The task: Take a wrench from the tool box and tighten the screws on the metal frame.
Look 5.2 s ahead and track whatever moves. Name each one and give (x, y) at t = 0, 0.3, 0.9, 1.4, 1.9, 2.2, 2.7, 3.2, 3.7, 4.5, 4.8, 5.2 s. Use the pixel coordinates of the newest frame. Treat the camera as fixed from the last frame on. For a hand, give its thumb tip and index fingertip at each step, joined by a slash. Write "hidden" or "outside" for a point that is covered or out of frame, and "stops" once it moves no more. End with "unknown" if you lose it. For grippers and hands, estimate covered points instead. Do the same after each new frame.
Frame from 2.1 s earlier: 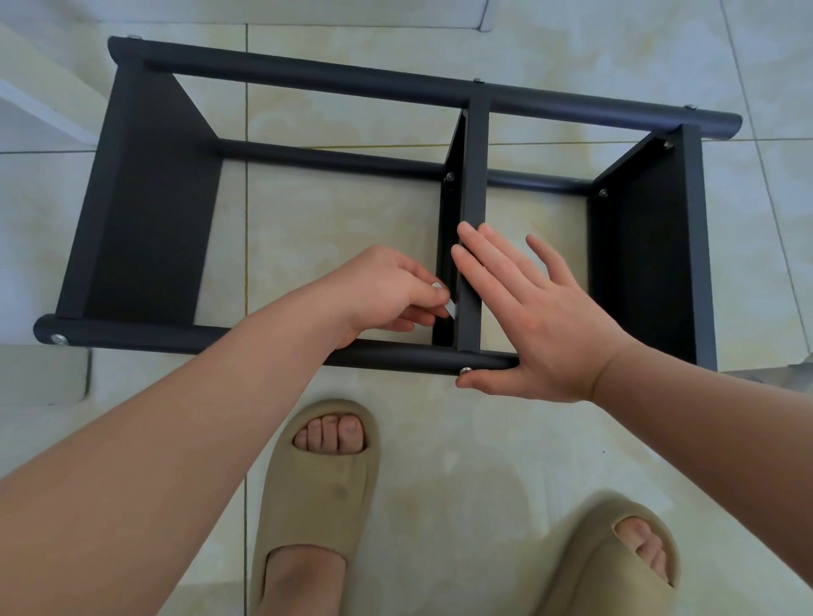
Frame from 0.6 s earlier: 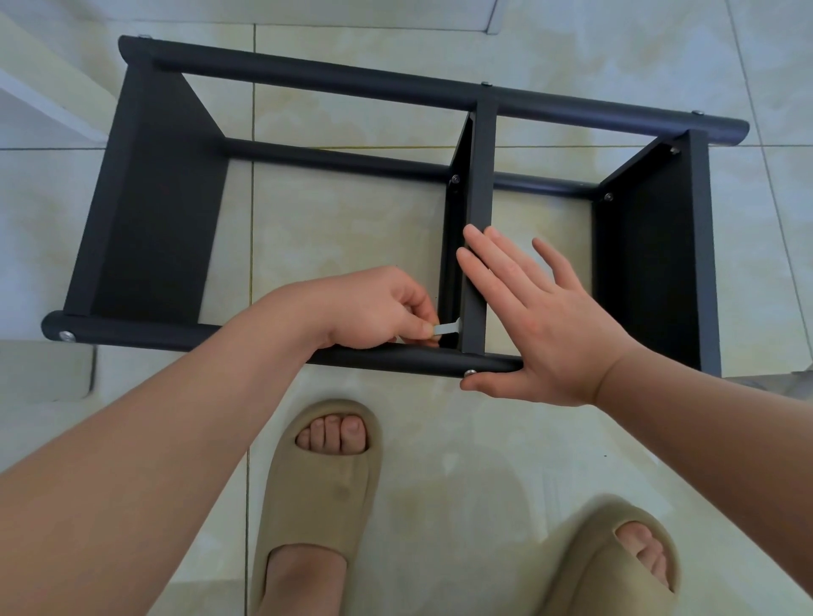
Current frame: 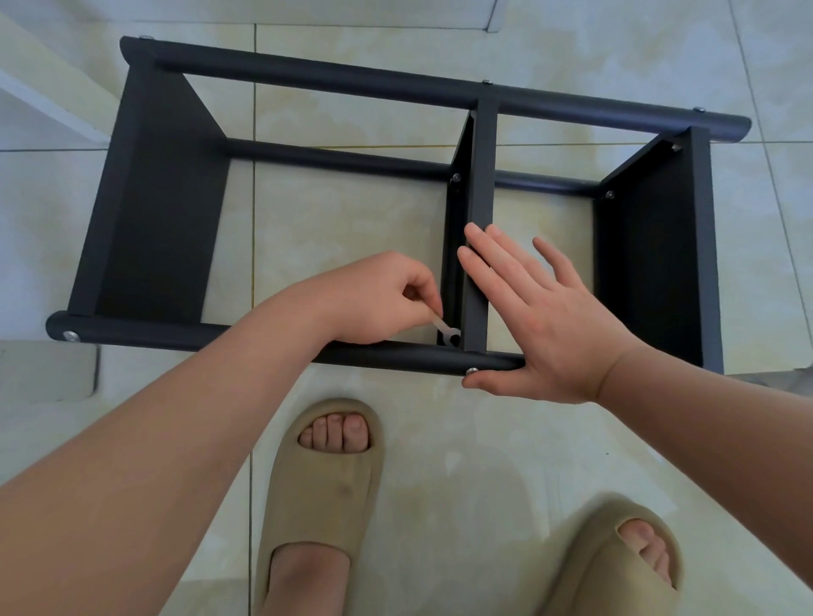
small silver wrench: (441, 325) (451, 310) (453, 293) (454, 293) (454, 307) (449, 310) (444, 322) (443, 328) (453, 310) (456, 293) (456, 307) (450, 314)
left hand: (436, 312)/(445, 316) (454, 298)/(449, 304) (447, 275)/(456, 283) (452, 279)/(456, 286) (450, 289)/(451, 301) (441, 297)/(445, 312) (431, 321)/(436, 328) (431, 330)/(439, 335) (452, 297)/(452, 306) (457, 289)/(457, 294) (450, 298)/(455, 309) (436, 310)/(446, 318)

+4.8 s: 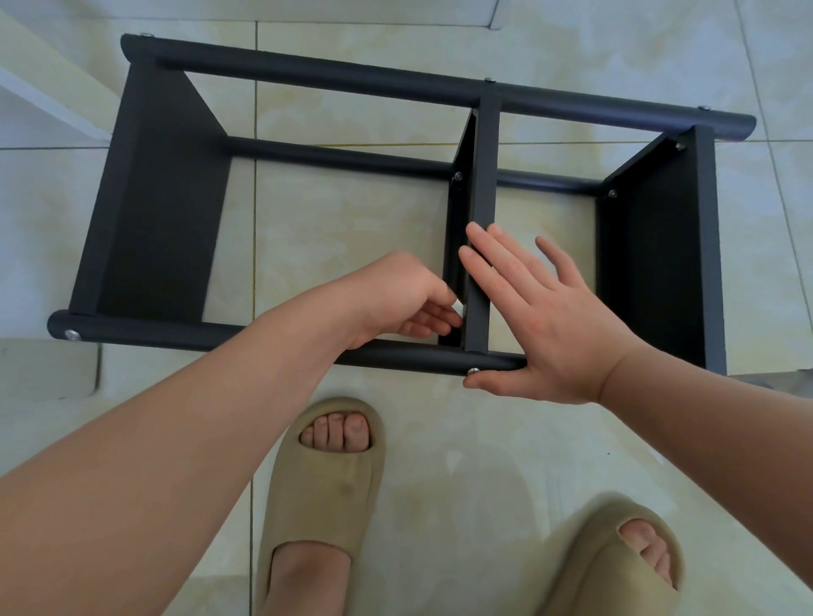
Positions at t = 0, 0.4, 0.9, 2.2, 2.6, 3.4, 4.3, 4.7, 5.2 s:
small silver wrench: (457, 306) (452, 313) (447, 326) (455, 288) (457, 295) (447, 313) (441, 325) (454, 308) (455, 282)
left hand: (452, 297)/(456, 308) (437, 310)/(448, 317) (430, 335)/(442, 340) (457, 274)/(452, 276) (462, 284)/(458, 288) (436, 306)/(442, 315) (428, 327)/(436, 325) (456, 296)/(457, 305) (451, 273)/(457, 271)

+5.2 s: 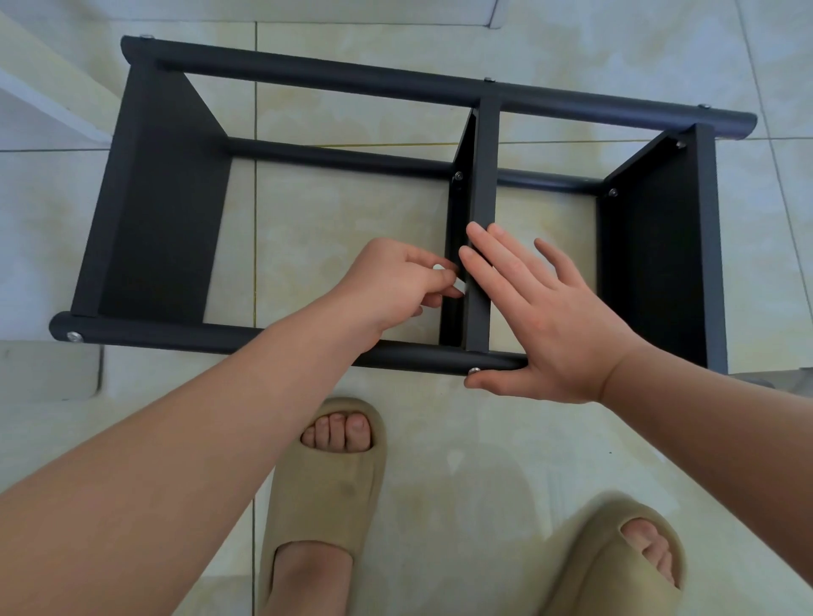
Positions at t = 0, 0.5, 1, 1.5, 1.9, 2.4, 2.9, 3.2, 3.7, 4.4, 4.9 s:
small silver wrench: (456, 282) (458, 292) (458, 301) (454, 306) (448, 313) (445, 328) (446, 323) (457, 305) (455, 288) (455, 293) (456, 302)
left hand: (452, 273)/(457, 271) (459, 280)/(461, 282) (457, 282)/(457, 295) (448, 289)/(453, 304) (436, 304)/(441, 316) (431, 332)/(434, 342) (434, 310)/(449, 314) (453, 295)/(461, 300) (453, 281)/(458, 284) (455, 284)/(460, 287) (461, 290)/(456, 300)

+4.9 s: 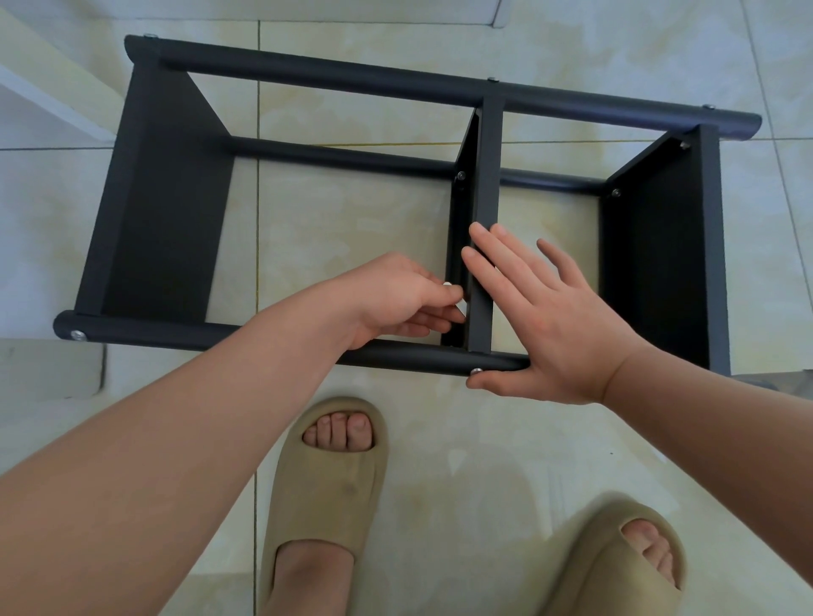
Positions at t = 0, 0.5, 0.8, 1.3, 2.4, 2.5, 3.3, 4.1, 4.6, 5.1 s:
small silver wrench: (459, 302) (453, 314) (451, 321) (453, 330) (443, 57) (447, 53) (415, 365) outside outside outside
black metal shelf frame: (464, 210) (463, 209) (464, 209) (464, 209) (467, 245) (468, 245) (480, 428) outside outside outside
left hand: (463, 290)/(458, 300) (443, 305)/(448, 318) (440, 317)/(446, 326) (440, 335)/(441, 345) (424, 69)/(418, 81) (426, 68)/(420, 73) (366, 383)/(370, 382) outside/(395, 611) outside outside
right hand: (464, 373)/(472, 249) (464, 373)/(472, 249) (463, 374)/(471, 249) (464, 375)/(472, 248) (529, 119)/(531, 99) (536, 108)/(536, 99) (582, 531)/(577, 461) outside outside/(576, 523) outside/(570, 511)

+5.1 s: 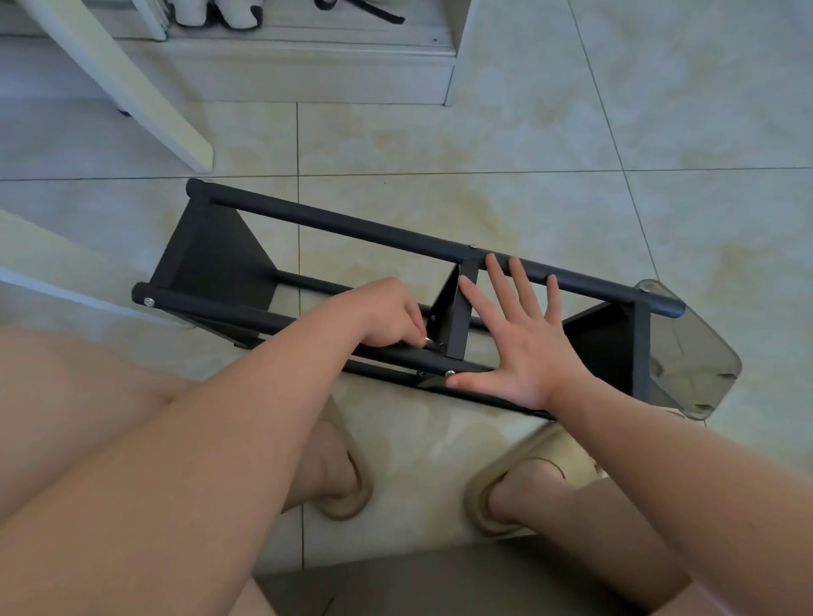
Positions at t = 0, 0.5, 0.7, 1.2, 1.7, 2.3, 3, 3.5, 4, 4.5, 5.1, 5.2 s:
small silver wrench: (429, 342) (442, 317) (441, 317) (445, 314) (446, 320) (441, 327) (438, 342) (436, 333) (443, 312) (446, 308) (444, 318) (444, 319)
black metal shelf frame: (438, 318) (444, 305) (446, 300) (447, 300) (447, 300) (446, 305) (444, 309) (445, 306) (450, 296) stops
left hand: (423, 342)/(425, 342) (447, 315)/(445, 317) (444, 307)/(445, 317) (448, 302)/(448, 309) (444, 305)/(443, 319) (432, 315)/(439, 327) (425, 341)/(437, 347) (432, 323)/(438, 326) (445, 306)/(448, 303) (441, 292)/(440, 296) (444, 300)/(442, 313) (441, 302)/(442, 314)

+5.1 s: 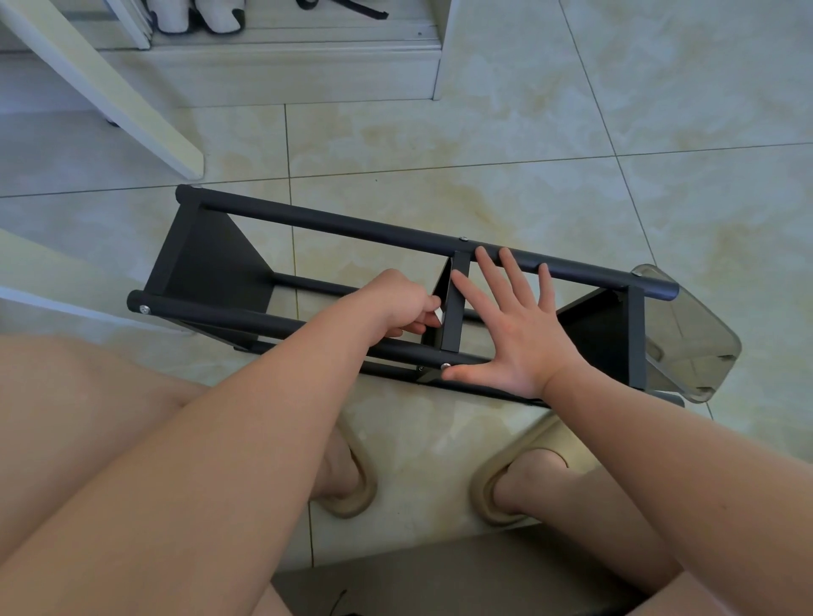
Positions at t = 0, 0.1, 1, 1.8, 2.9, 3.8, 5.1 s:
small silver wrench: (438, 312) (438, 314) (431, 328) (429, 327) (440, 309) (436, 319) (428, 328)
left hand: (437, 295)/(436, 308) (434, 297)/(436, 309) (419, 322)/(428, 333) (421, 318)/(429, 321) (439, 298)/(438, 301) (425, 308)/(432, 320) (417, 321)/(424, 327)

